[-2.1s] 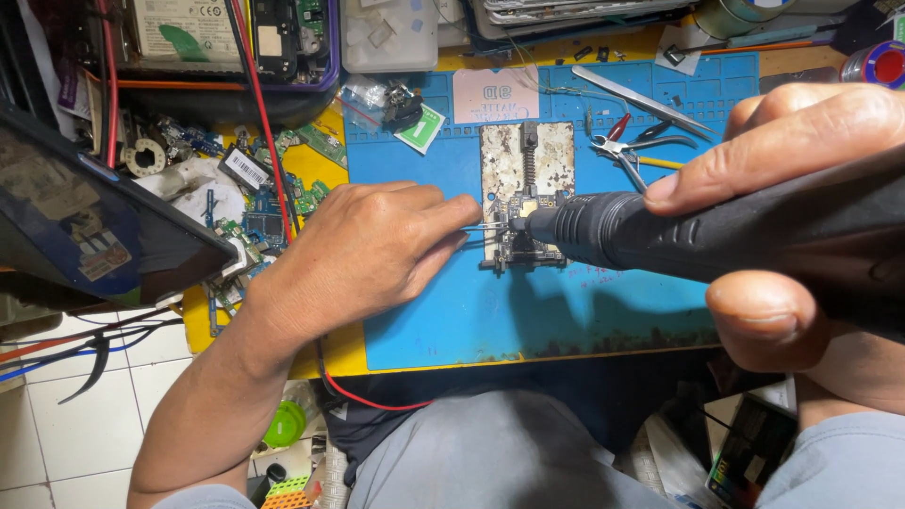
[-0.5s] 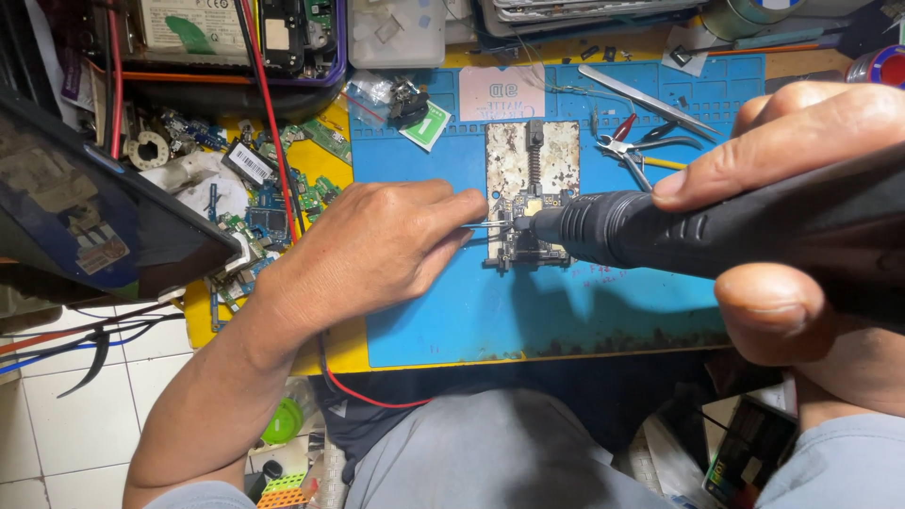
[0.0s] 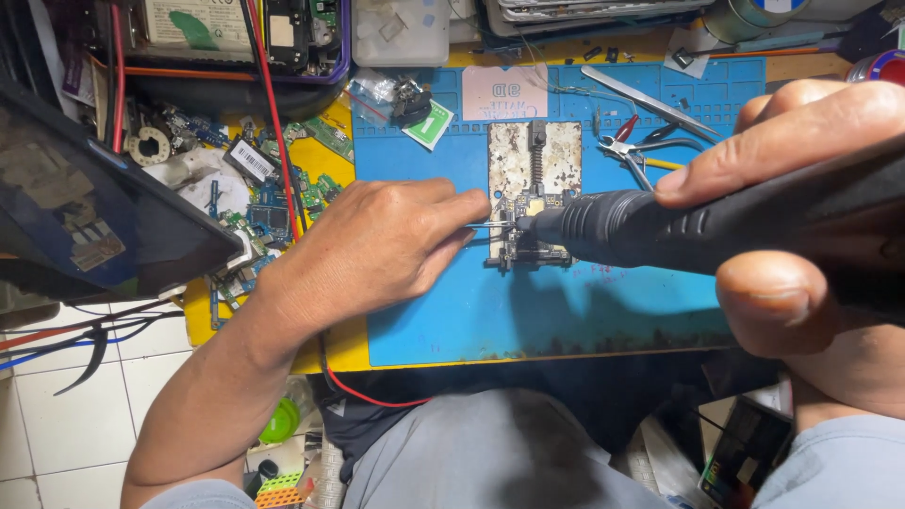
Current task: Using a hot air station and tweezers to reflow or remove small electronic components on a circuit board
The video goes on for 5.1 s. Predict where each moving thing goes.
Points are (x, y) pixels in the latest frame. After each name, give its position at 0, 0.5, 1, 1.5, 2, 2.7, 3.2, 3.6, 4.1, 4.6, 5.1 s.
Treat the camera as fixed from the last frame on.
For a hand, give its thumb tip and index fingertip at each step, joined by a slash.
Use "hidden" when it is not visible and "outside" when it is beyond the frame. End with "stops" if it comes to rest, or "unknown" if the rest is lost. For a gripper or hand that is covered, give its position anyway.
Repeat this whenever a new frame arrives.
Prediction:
black hot air gun handpiece: hidden (699, 197) (685, 198) (702, 204) (712, 197) (717, 188) (708, 191) stops
left hand: (457, 233)/(448, 224) (461, 231)/(453, 220) (460, 231)/(454, 220) (463, 229)/(454, 217) (457, 228)/(450, 219) (466, 232)/(450, 219) (465, 232)/(449, 220) (460, 233)/(457, 217) (458, 237)/(471, 220) (436, 230)/(475, 215) (450, 225)/(464, 218)

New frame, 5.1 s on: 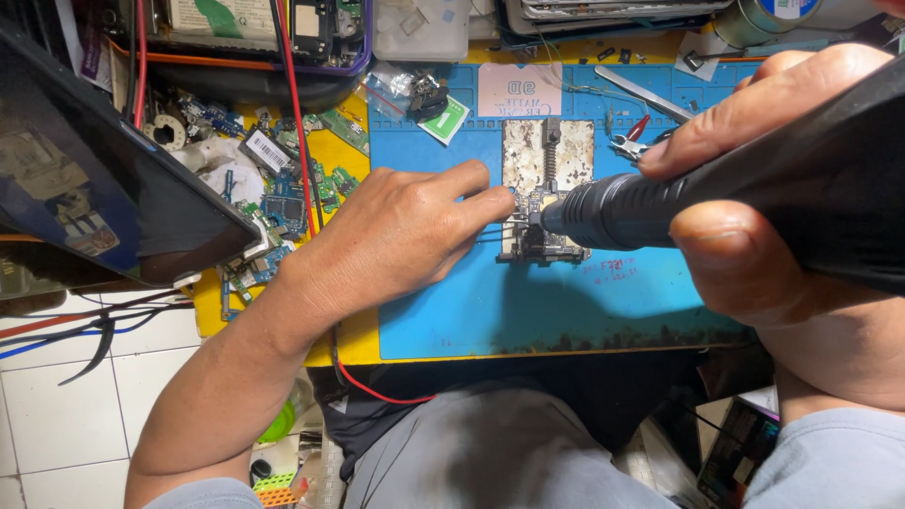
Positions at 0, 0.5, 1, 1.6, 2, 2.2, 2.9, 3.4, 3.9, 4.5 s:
black hot air gun handpiece: (731, 181) (729, 182) (725, 182) (759, 179) (758, 172) (780, 171) (819, 205) (816, 214) (807, 212) (798, 214)
left hand: (464, 219)/(479, 212) (476, 210)/(469, 211) (470, 215)/(475, 207) (479, 219)/(477, 206) (500, 225)/(484, 214) (497, 225)/(484, 214) (499, 220)/(503, 206) (489, 219)/(486, 204) stops
right hand: (704, 217)/(677, 153) (709, 226)/(675, 161) (722, 227)/(678, 168) (795, 220)/(729, 161) (806, 179)/(726, 131) (844, 159)/(744, 117) outside/(765, 140) outside/(769, 145) outside/(771, 153) outside/(765, 157)

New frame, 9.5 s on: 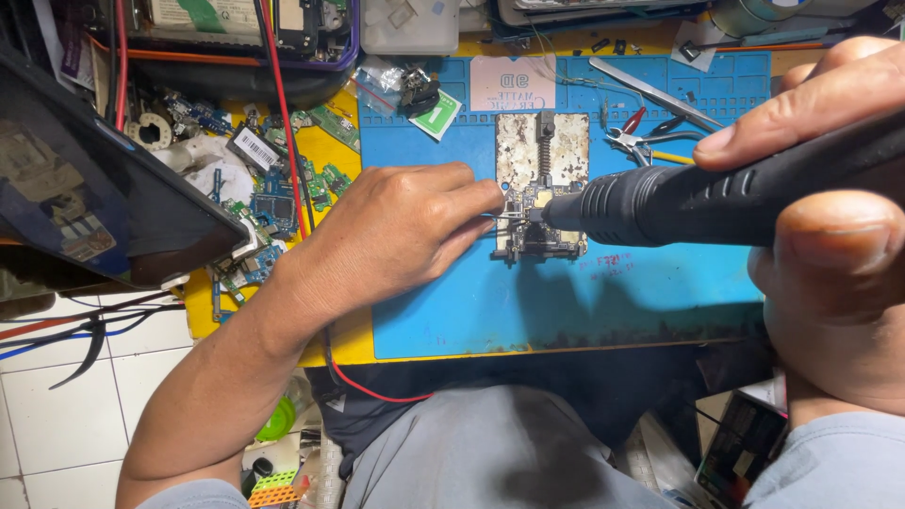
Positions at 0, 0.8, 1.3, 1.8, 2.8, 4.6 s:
left hand: (484, 224)/(469, 213) (485, 221)/(469, 216) (479, 218)/(471, 210) (485, 223)/(473, 212) (487, 225)/(477, 215) (496, 220)/(496, 203)

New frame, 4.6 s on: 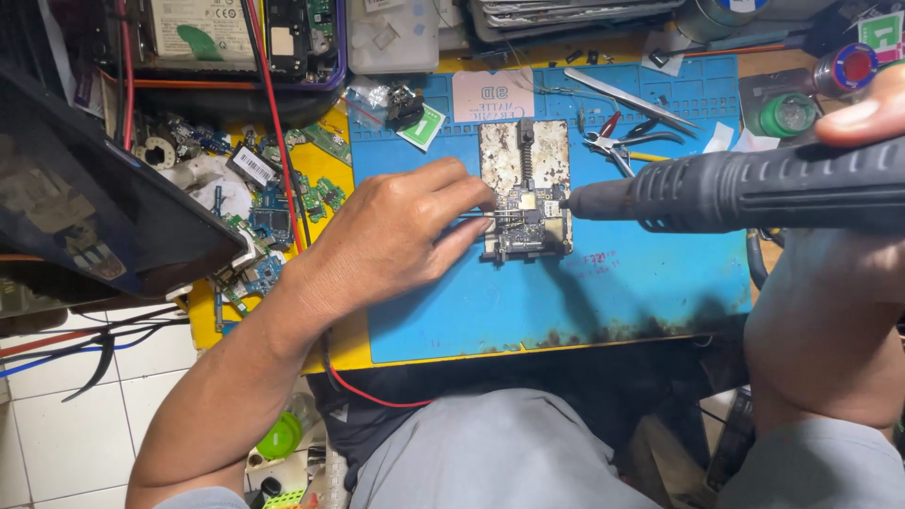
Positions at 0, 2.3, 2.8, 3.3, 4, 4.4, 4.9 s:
long silver tweezers: (632, 99) (632, 99) (632, 99) (632, 99) (628, 90) (633, 85) (667, 107)

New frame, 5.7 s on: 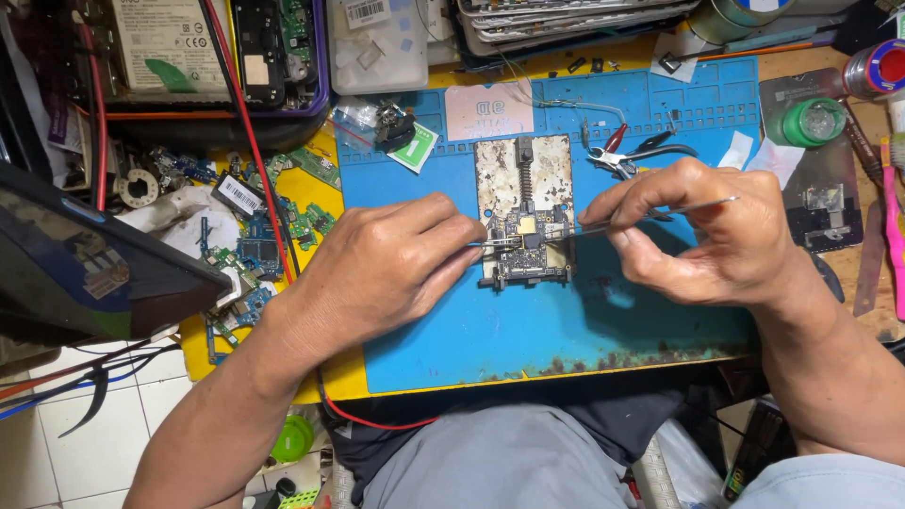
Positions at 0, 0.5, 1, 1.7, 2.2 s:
right hand: (615, 228)/(626, 216) (615, 231)/(652, 197) (609, 235)/(622, 232) (613, 231)/(632, 223) (599, 234)/(615, 226)

